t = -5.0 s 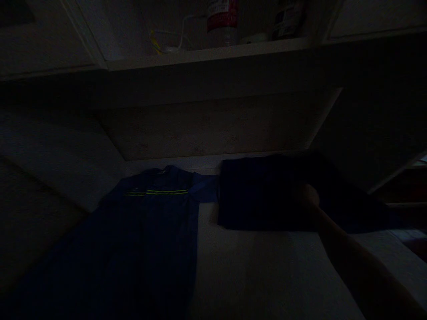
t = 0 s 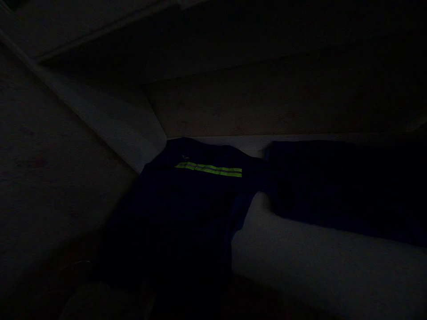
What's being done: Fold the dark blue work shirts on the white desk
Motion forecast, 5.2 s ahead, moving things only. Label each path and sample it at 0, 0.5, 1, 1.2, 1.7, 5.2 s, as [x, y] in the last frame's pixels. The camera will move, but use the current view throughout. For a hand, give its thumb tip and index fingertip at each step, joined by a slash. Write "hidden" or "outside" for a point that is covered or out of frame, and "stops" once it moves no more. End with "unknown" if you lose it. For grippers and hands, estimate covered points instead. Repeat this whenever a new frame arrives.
dark blue work shirt with wide reflective stripe: [183, 218] [193, 178] [193, 178] [193, 178] [193, 178] hidden
dark blue work shirt with reflective stripe: [347, 188] [347, 188] [355, 193] [357, 192] [392, 196] [192, 195]
right hand: [220, 306]/[214, 314] [279, 206]/[276, 197] [343, 172]/[349, 172] [355, 174]/[349, 174] [417, 244]/[403, 240] [221, 180]/[224, 165]

